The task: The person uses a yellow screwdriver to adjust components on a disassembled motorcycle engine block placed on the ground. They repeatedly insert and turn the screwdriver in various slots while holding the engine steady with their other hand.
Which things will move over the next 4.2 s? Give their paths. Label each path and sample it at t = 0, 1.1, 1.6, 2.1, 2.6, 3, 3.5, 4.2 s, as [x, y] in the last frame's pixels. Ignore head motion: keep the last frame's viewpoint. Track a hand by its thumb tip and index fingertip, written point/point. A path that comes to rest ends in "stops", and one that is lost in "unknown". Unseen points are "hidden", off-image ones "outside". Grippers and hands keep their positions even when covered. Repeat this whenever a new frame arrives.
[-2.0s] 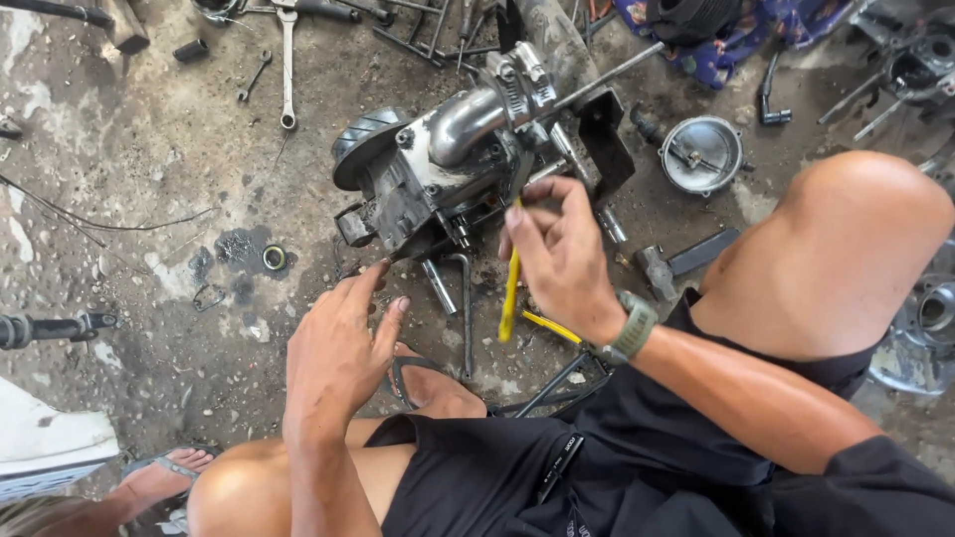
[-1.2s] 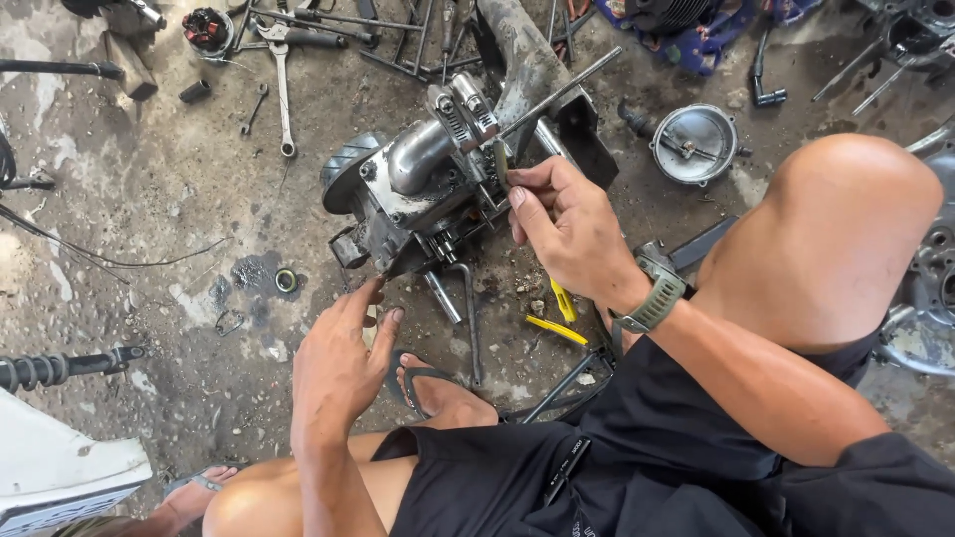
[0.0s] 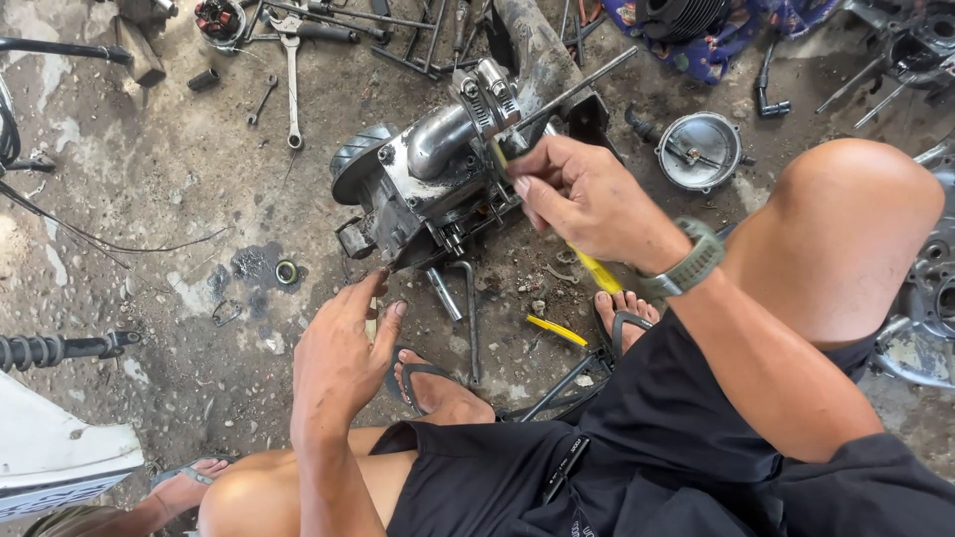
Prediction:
yellow-handled wire brush: [549, 216] [543, 194] [546, 153] [550, 181] [537, 184] [547, 201] [538, 215] [564, 187]
left hand: [397, 300]/[381, 277] [402, 290]/[388, 267] [398, 298]/[381, 264] [384, 301]/[374, 272] [385, 302]/[375, 275] [380, 313]/[369, 283] [385, 315]/[367, 276] [376, 323]/[359, 284]
right hand: [526, 185]/[513, 179] [512, 158]/[501, 170] [517, 122]/[502, 125] [543, 183]/[528, 158] [532, 187]/[518, 173] [535, 186]/[530, 179] [532, 192]/[525, 199] [551, 151]/[554, 152]

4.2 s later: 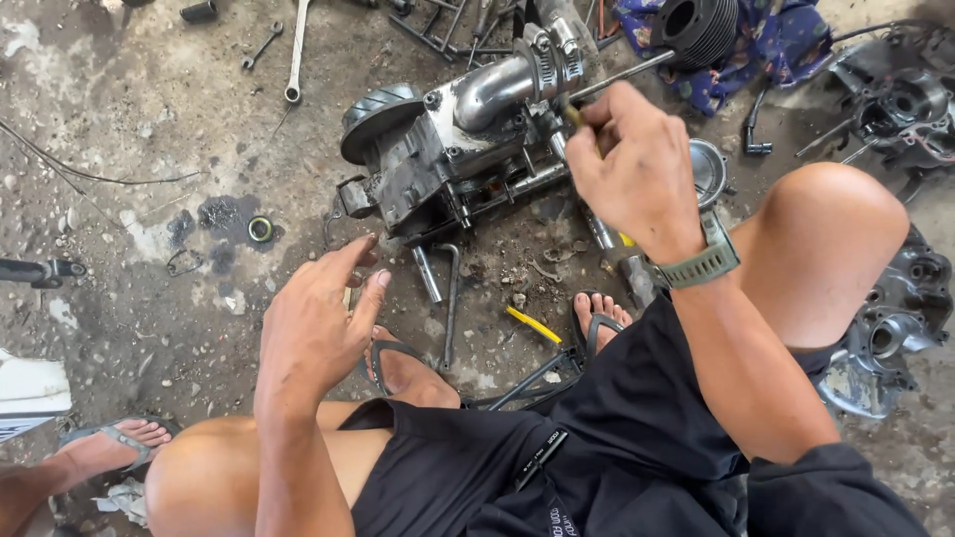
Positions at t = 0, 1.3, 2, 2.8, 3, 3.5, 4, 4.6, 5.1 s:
yellow-handled wire brush: [594, 167] [617, 132] [600, 146] [610, 149] [599, 149] [586, 155] [584, 243] [551, 259] [559, 237]
left hand: [383, 275]/[367, 235] [371, 278]/[358, 239] [373, 274]/[361, 237] [373, 273]/[359, 236] [376, 273]/[363, 238] [372, 270]/[359, 236] [373, 263]/[359, 231] [346, 263]/[330, 227] [328, 262]/[311, 227]
right hand: [588, 130]/[590, 132] [603, 94]/[603, 102] [596, 126]/[588, 131] [606, 124]/[600, 135] [596, 138]/[598, 151] [588, 148]/[584, 155] [582, 229]/[579, 222] [547, 244]/[548, 239] [558, 228]/[557, 220]

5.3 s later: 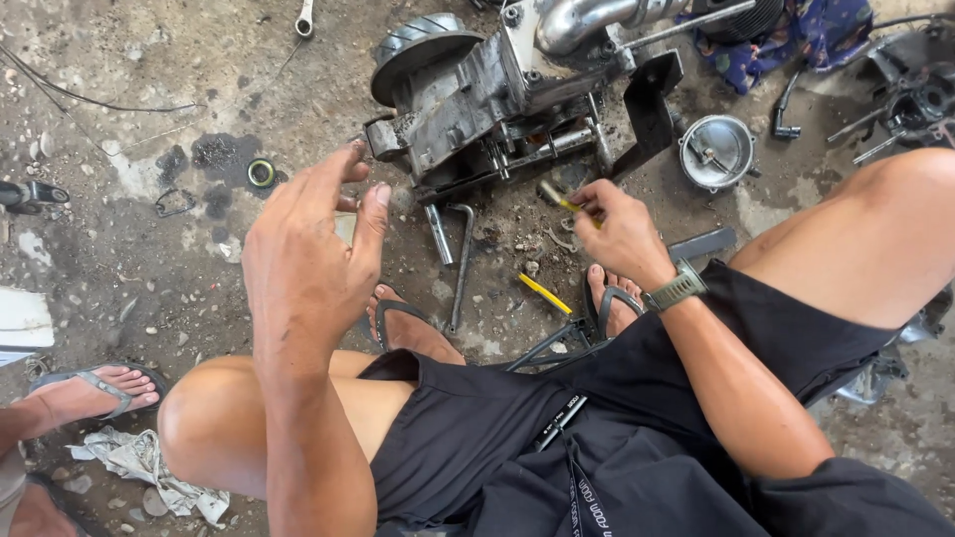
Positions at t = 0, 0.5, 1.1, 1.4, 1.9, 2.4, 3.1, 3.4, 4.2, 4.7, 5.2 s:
yellow-handled wire brush: [588, 219] [554, 183] [546, 182] [546, 184] [542, 183] [552, 179] [539, 183] [551, 178] [493, 259] [473, 243] [485, 251]
left hand: [380, 192]/[364, 156] [374, 201]/[362, 166] [368, 211]/[356, 176] [373, 211]/[360, 174] [376, 212]/[363, 177] [380, 210]/[368, 175] [388, 205]/[377, 171] [391, 204]/[378, 169] [381, 214]/[357, 176] [386, 202]/[363, 162] [404, 195]/[383, 158]
right hand: [583, 212]/[575, 199] [556, 183]/[556, 182] [550, 180]/[547, 178] [545, 185]/[542, 184] [551, 181]/[545, 178] [549, 179]/[546, 181] [546, 178]/[546, 178] [547, 179]/[544, 181] [496, 260]/[494, 255] [484, 243]/[485, 247] [544, 291]/[551, 280]

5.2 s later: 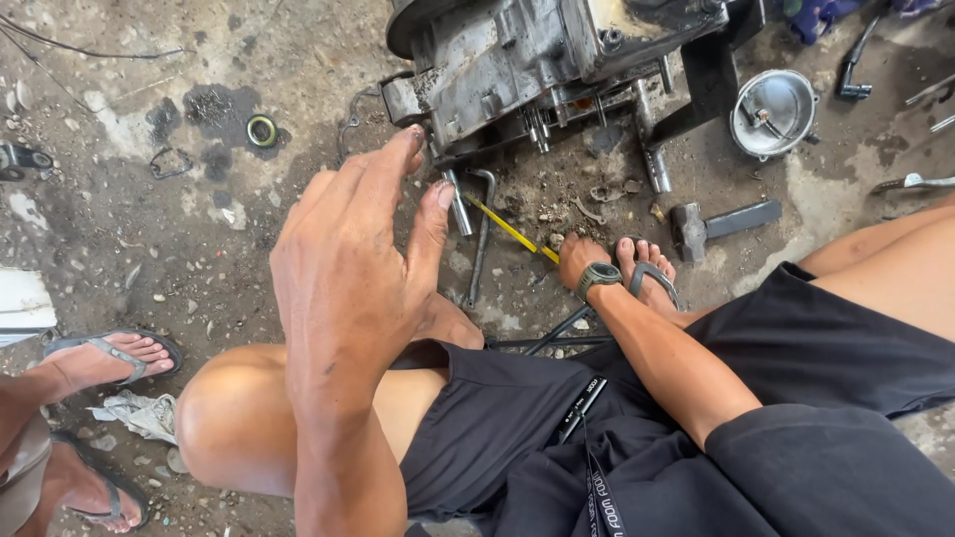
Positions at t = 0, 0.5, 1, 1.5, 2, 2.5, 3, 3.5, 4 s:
yellow utility knife: [561, 261] [571, 229] outside [861, 83] [863, 97] [852, 43] outside outside outside
left hand: [440, 185]/[414, 137] [448, 168]/[424, 121] [486, 135]/[467, 95] [507, 121]/[490, 70] [495, 84]/[478, 23] outside outside outside outside
right hand: [566, 260]/[573, 247] [566, 242]/[577, 236] [776, 68]/[779, 57] [784, 78]/[809, 48] [815, 105]/[845, 68] [825, 112]/[839, 80] [840, 75]/[842, 33] [826, 76]/[795, 41] [731, 35]/[741, 2]

